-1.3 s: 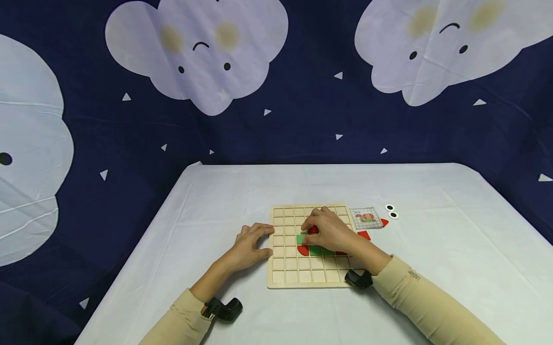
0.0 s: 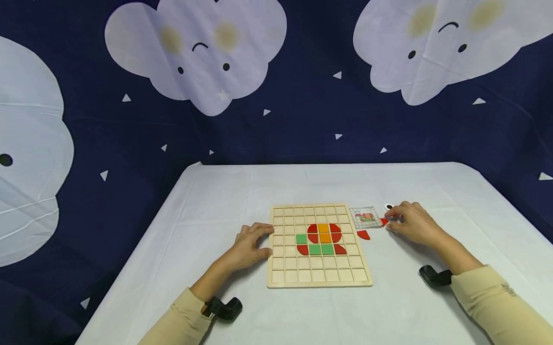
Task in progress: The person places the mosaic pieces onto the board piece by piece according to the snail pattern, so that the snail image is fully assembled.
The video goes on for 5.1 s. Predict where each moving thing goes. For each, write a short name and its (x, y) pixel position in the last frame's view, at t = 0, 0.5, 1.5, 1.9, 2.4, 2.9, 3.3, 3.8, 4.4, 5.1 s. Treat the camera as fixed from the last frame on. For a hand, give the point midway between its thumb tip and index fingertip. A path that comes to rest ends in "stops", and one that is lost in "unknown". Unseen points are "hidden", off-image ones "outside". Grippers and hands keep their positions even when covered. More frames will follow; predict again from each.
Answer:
red quarter-circle tile: (384, 221) (384, 221) (393, 226) (389, 223) (342, 219) (301, 221) (300, 226) stops
right hand: (389, 222) (383, 222) (393, 228) (389, 226) (342, 221) (300, 225) (298, 229) (297, 230) (299, 228) (361, 224)

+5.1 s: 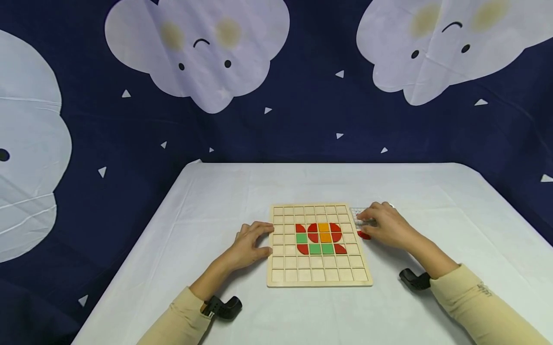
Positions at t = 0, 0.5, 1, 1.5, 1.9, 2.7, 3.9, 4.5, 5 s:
red quarter-circle tile: (364, 235) (364, 235) (362, 233) (363, 234) (364, 236) (365, 237) (288, 223) (289, 227) (289, 228)
right hand: (362, 224) (368, 232) (361, 234) (365, 237) (364, 233) (369, 238) (292, 225) (292, 230) (292, 231)

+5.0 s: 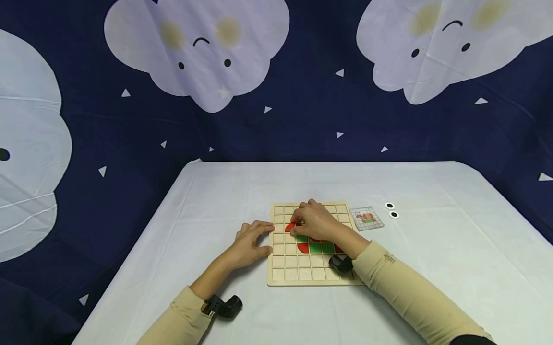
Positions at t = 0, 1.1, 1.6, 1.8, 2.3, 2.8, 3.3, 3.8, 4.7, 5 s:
round black-and-white eye piece: (394, 215) (394, 215) (394, 215) (395, 215) (395, 215) (368, 207) (316, 209) (300, 216) stops
right hand: (292, 230) (383, 207) (395, 215) (395, 215) (396, 215) (370, 209) (317, 212) (300, 218) (302, 217) (323, 203)

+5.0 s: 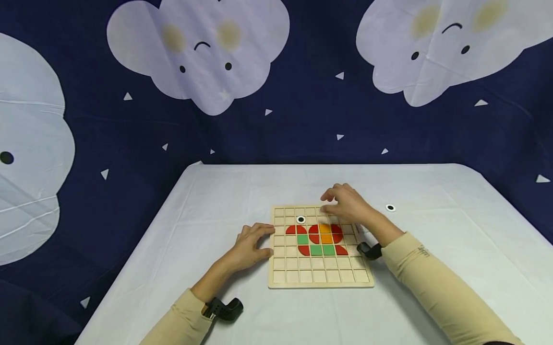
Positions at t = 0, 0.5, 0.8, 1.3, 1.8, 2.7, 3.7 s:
round black-and-white eye piece: (391, 207) (391, 207) (391, 207) (391, 207) (390, 207) (319, 207) (291, 218)
right hand: (323, 205) (379, 198) (389, 204) (391, 209) (392, 210) (321, 209) (291, 221)

